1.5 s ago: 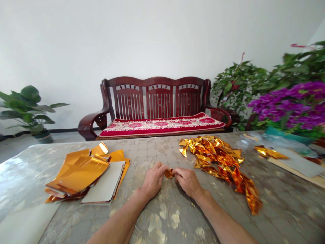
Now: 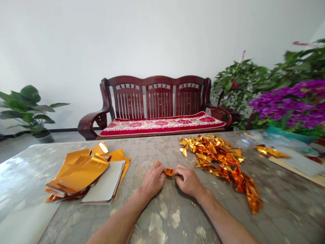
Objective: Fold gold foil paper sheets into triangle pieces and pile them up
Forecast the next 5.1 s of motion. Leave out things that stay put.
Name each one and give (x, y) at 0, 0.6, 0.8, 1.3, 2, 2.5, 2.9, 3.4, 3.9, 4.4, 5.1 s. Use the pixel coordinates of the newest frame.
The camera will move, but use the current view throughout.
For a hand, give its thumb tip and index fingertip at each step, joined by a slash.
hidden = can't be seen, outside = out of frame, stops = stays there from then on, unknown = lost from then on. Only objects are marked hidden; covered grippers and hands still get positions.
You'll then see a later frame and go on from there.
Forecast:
folded gold foil piece: (169, 172) (170, 172) (169, 170) (178, 157) (231, 142) hidden hidden hidden hidden hidden hidden
folded gold foil piece: hidden hidden hidden hidden hidden hidden hidden hidden hidden (182, 158) (167, 163)
left hand: (161, 173)/(166, 175) (159, 172)/(167, 174) (159, 171)/(167, 172) (158, 172)/(168, 164) (160, 173)/(169, 171) (160, 174)/(168, 174) (160, 174)/(168, 176) (161, 173)/(168, 175) (161, 174)/(168, 175) (163, 167)/(168, 161) (170, 167)/(168, 158)
right hand: (180, 177)/(173, 178) (180, 176)/(174, 177) (180, 174)/(172, 175) (186, 164)/(179, 161) (221, 154)/(225, 144) (208, 157)/(202, 149) (191, 164)/(184, 159) (200, 155)/(198, 149) (204, 151)/(200, 150) (190, 161)/(182, 159) (172, 176)/(168, 164)

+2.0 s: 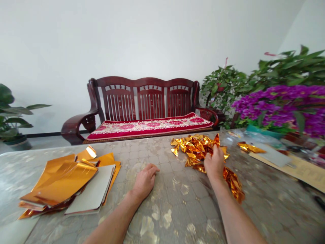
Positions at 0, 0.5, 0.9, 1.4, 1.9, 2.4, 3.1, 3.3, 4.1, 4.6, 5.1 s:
folded gold foil piece: hidden hidden hidden hidden hidden (172, 158) (158, 164) (158, 163) (159, 164) (159, 167) (161, 166)
left hand: (152, 175)/(160, 172) (152, 176)/(160, 175) (152, 176)/(160, 177) (153, 175)/(159, 176) (153, 175)/(160, 176) (155, 168)/(159, 162) (162, 168)/(159, 159) (160, 166)/(158, 158) (154, 162)/(158, 161) (155, 161)/(157, 166) (157, 163)/(157, 166)
right hand: (208, 152)/(212, 143) (197, 155)/(192, 149) (181, 163)/(175, 159) (190, 154)/(188, 148) (193, 150)/(190, 150) (180, 161)/(173, 159) (163, 177)/(160, 165) (161, 174)/(159, 166) (165, 168)/(165, 169) (165, 171)/(165, 171) (167, 169)/(167, 167)

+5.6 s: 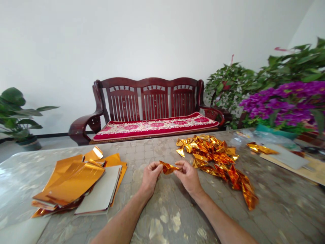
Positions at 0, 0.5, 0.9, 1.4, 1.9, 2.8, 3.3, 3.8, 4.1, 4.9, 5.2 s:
right hand: (174, 170)/(175, 164) (175, 170)/(175, 166) (175, 168)/(174, 163) (175, 168)/(173, 163) (176, 168)/(174, 163) (178, 167)/(174, 160) (180, 165)/(175, 160) (178, 168)/(175, 161) stops

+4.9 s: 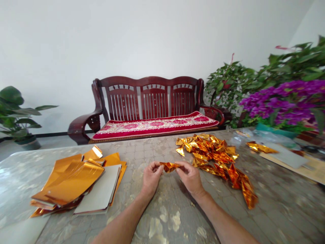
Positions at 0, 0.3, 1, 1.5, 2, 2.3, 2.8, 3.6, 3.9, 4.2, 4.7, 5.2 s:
right hand: (178, 168)/(174, 163) (177, 168)/(174, 163) (179, 167)/(175, 162) (179, 167)/(175, 163) (178, 166)/(175, 162) (178, 165)/(175, 162) (177, 167)/(173, 167) (176, 168)/(175, 170) stops

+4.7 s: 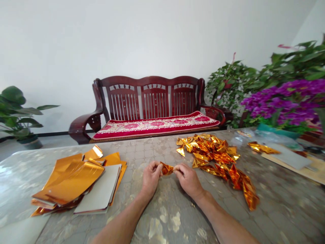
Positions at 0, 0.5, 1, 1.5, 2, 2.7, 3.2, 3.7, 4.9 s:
folded gold foil piece: (167, 169) (167, 169) (167, 166) (173, 157) (179, 151) (183, 154) stops
left hand: (163, 164)/(163, 169) (163, 164)/(163, 168) (161, 163)/(161, 164) (162, 165)/(161, 164) (162, 166)/(162, 165) (161, 166)/(162, 165) (161, 165)/(161, 164) (157, 164)/(159, 163) (108, 177)/(110, 176)
right hand: (176, 170)/(174, 173) (176, 170)/(174, 172) (176, 169)/(174, 171) (182, 164)/(178, 163) (186, 165)/(181, 158) (186, 165)/(183, 153) (176, 170)/(174, 159) (177, 168)/(174, 163) (177, 166)/(174, 162)

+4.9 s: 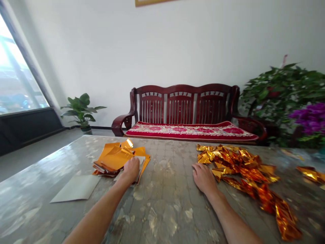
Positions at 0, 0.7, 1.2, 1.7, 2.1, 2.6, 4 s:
gold foil sheet with white back: (131, 169) (175, 172) (180, 166) (180, 163) stops
left hand: (136, 163)/(137, 163) (173, 179)/(174, 180) (182, 180)/(181, 174) (176, 170)/(179, 173) (176, 169)/(176, 174) (174, 169)/(173, 175) (173, 170)/(170, 173)
right hand: (195, 170)/(192, 166) (191, 174)/(186, 159) (191, 171)/(185, 171) (188, 172)/(185, 173) (187, 171)/(186, 174) (188, 171)/(188, 176) (189, 172)/(190, 176)

